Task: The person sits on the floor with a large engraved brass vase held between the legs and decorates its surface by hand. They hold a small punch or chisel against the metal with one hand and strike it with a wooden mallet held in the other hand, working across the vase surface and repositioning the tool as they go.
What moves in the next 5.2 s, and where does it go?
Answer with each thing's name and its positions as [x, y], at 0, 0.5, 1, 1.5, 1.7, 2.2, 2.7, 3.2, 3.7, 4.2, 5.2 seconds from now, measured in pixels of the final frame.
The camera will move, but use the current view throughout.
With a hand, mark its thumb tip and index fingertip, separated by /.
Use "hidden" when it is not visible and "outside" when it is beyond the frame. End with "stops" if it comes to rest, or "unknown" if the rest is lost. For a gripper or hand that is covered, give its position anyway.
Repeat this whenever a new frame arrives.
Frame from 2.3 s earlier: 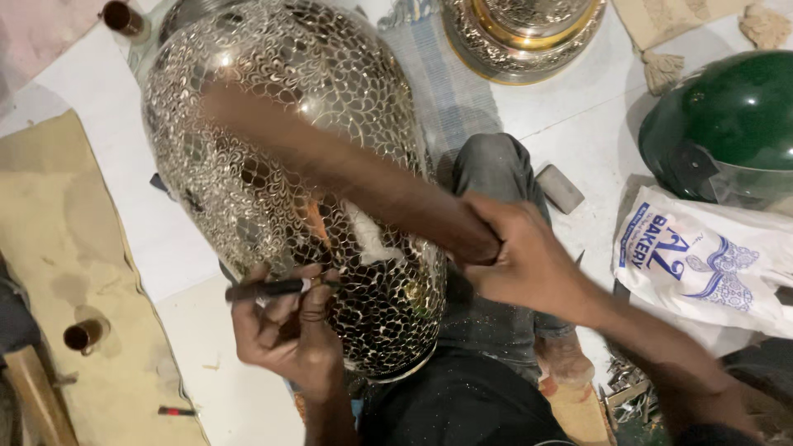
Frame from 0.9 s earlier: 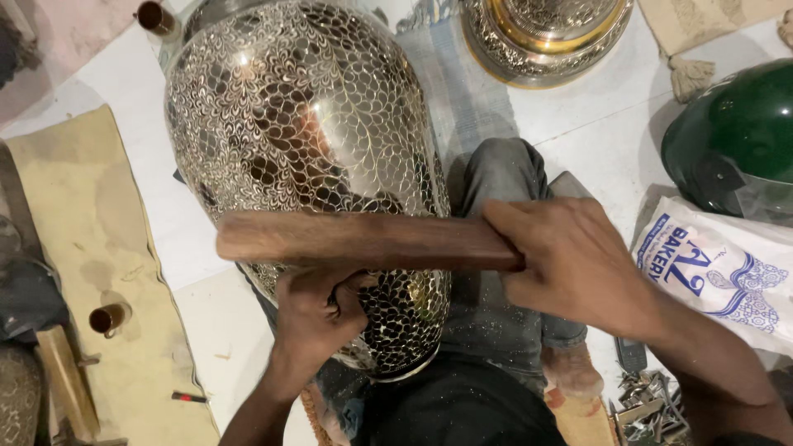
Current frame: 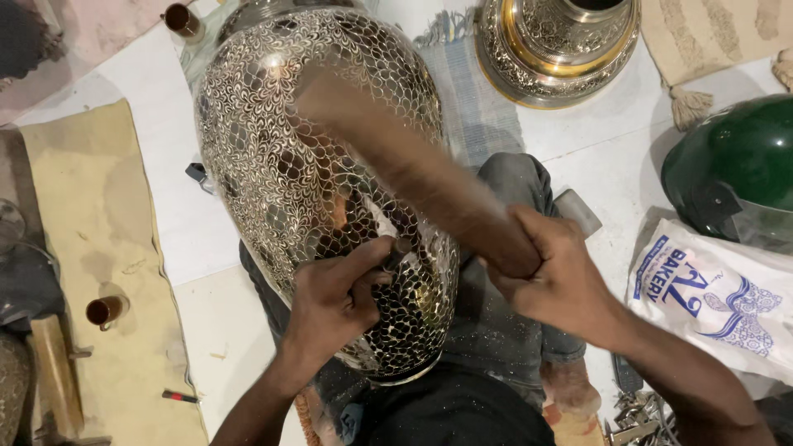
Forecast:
wooden mallet stick: [415, 176] [400, 232] [447, 194] [425, 214] [432, 219] [451, 219] [517, 195] [554, 140] [593, 99] [574, 108] [507, 195]
small dark metal chisel: [392, 256] [397, 256] [403, 255] [409, 259] [410, 259] [413, 257] [418, 251] [422, 248] [425, 239] stops
left hand: [359, 271]/[387, 245] [369, 270]/[394, 247] [370, 269]/[399, 244] [370, 275]/[402, 242] [370, 278]/[403, 243] [378, 274]/[415, 240] [384, 279]/[417, 238] [393, 278]/[425, 236] [394, 278]/[420, 230] [385, 273]/[416, 231] [394, 276]/[413, 233]
right hand: [499, 266]/[509, 245] [519, 286]/[520, 260] [500, 290]/[498, 270] [519, 285]/[516, 258] [515, 286]/[513, 265] [525, 284]/[526, 262] [514, 266]/[527, 257] [513, 260]/[524, 250] [516, 248]/[528, 234] [510, 246]/[522, 234] [512, 258]/[523, 244]

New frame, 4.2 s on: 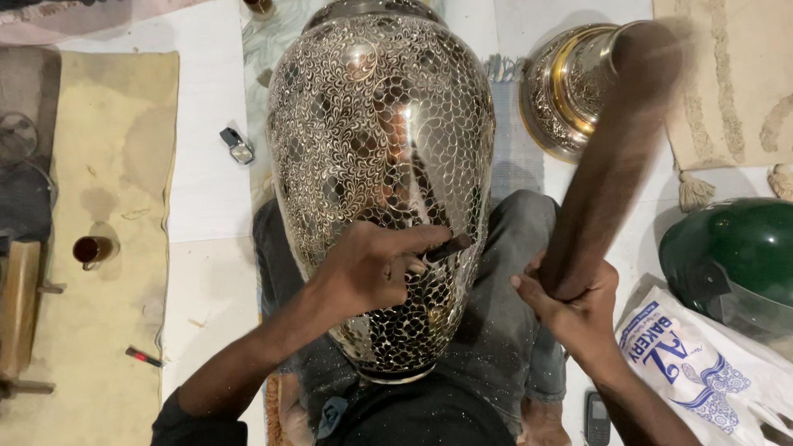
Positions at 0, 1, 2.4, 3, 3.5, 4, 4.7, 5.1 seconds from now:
wooden mallet stick: [613, 161] [532, 226] [508, 259] [592, 251] [523, 253] [634, 261] [539, 255] [646, 278]
small dark metal chisel: [444, 250] [441, 251] [460, 269] [464, 265] [464, 267] [474, 270] [478, 273] [478, 277]
left hand: [400, 273]/[441, 239] [408, 278]/[437, 241] [413, 258]/[479, 252] [417, 253]/[478, 256] [422, 253]/[487, 256] [431, 252]/[494, 257] [451, 256]/[496, 264] [448, 266]/[498, 272]
right hand: [526, 273]/[539, 266] [524, 286]/[538, 274] [487, 325]/[504, 314] [532, 311]/[547, 309] [514, 320]/[525, 313] [518, 314]/[527, 315] [506, 325]/[516, 308] [513, 320]/[524, 319]

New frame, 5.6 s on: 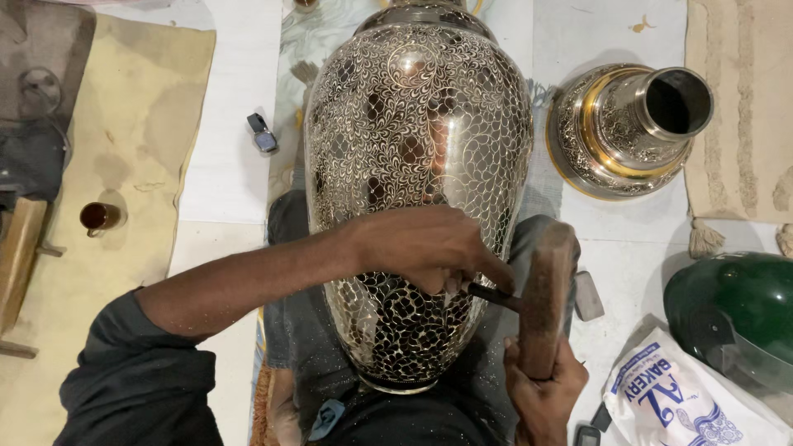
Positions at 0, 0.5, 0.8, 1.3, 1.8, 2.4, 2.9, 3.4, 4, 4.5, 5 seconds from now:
wooden mallet stick: [545, 301] [631, 330] [555, 306] [617, 322] [552, 292] [646, 353] [623, 318] [639, 350] [541, 301] [541, 302] [566, 317]
right hand: [504, 351]/[518, 333] [512, 347]/[522, 348] [503, 352]/[516, 348] [500, 345]/[513, 349] [493, 349]/[508, 342] [508, 346]/[522, 350] [506, 343]/[517, 347] [508, 339]/[522, 342] [483, 344]/[495, 338] [487, 347]/[501, 338] [488, 353]/[500, 346]

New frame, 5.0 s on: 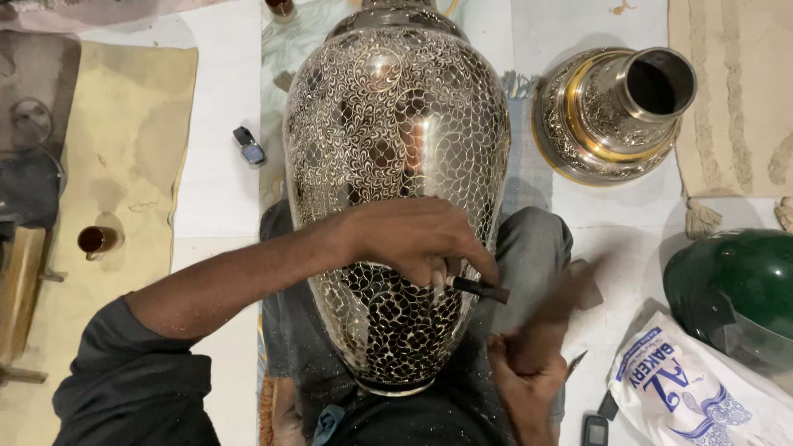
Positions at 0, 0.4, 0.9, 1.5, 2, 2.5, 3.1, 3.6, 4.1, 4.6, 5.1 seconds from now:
wooden mallet stick: [564, 307] [620, 317] [604, 306] [528, 282] [514, 298] [504, 296] [486, 255] [472, 244] [465, 245] [502, 226] [463, 257]
small dark metal chisel: [478, 289] [477, 286] [477, 284] [485, 254] [471, 288] [435, 240] [445, 271] [444, 267] [437, 268] [445, 266] [441, 273]
left hand: [437, 267]/[488, 282] [435, 270]/[489, 278] [436, 271]/[492, 283] [434, 251]/[498, 240] [435, 263]/[487, 280] [411, 259]/[440, 227] [400, 264]/[435, 255] [404, 265]/[441, 248] [396, 267]/[435, 251] [393, 267]/[439, 250] [409, 274]/[447, 250]
right hand: [488, 348]/[500, 341] [502, 338]/[515, 337] [500, 339]/[508, 338] [475, 349]/[491, 345] [464, 355]/[480, 348] [466, 339]/[480, 336] [515, 337]/[515, 310] [551, 329]/[556, 301] [538, 326]/[542, 301] [539, 311]/[546, 293] [530, 338]/[530, 313]

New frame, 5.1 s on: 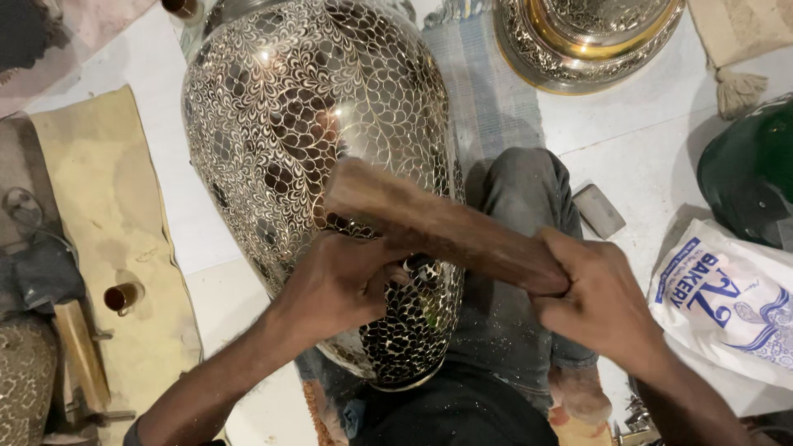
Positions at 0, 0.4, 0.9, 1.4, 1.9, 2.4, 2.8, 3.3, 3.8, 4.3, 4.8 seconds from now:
wooden mallet stick: [446, 228] [460, 223] [463, 227] [542, 198] [536, 224] [465, 224] [477, 229] [529, 212] [484, 232] [489, 220] [518, 219]
small dark metal chisel: [418, 260] [421, 259] [424, 258] [434, 254] [435, 253] [429, 256] [430, 257] [439, 253] stops
left hand: [387, 269]/[416, 236] [382, 272]/[423, 237] [387, 277]/[424, 236] [386, 272]/[428, 235] [387, 268]/[431, 234] [385, 279]/[432, 234] [390, 274]/[432, 232] [391, 282]/[438, 230] stops
right hand: [536, 297]/[531, 270] [539, 300]/[534, 278] [537, 305]/[526, 282] [508, 283]/[529, 289] [518, 287]/[523, 285] [524, 295]/[520, 278] [525, 305]/[526, 287] [519, 295]/[526, 285] [523, 308]/[529, 296] [519, 303]/[520, 287] [524, 292]/[529, 273]

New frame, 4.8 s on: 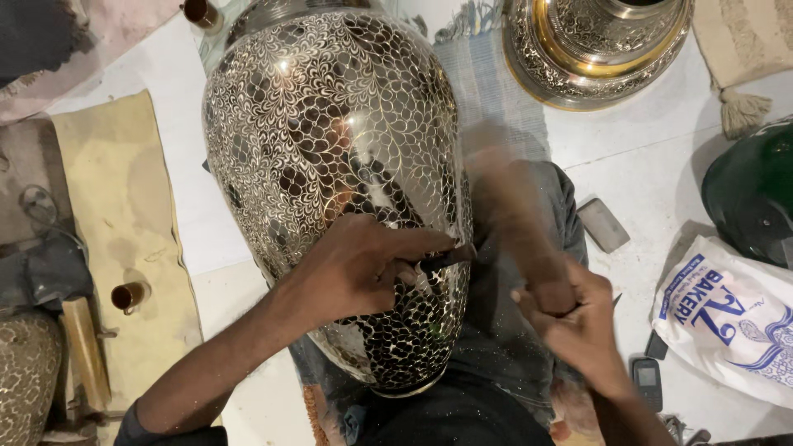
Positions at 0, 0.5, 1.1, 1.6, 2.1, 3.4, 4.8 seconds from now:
wooden mallet stick: [523, 230] [624, 192] [613, 188] [483, 229] [554, 207] [573, 135] [445, 205]
small dark metal chisel: [445, 259] [443, 259] [450, 259] [435, 257] [438, 255] [433, 251] [423, 249]
left hand: [399, 283]/[444, 237] [392, 279]/[441, 240] [399, 276]/[442, 242] [399, 288]/[441, 231] [396, 281]/[438, 236] [390, 277]/[425, 234] [380, 267]/[421, 234]
right hand: [527, 303]/[533, 284] [521, 288]/[532, 283] [523, 291]/[534, 287] [540, 307]/[541, 293] [511, 285]/[558, 313] [520, 275]/[529, 265] [530, 280]/[528, 264]

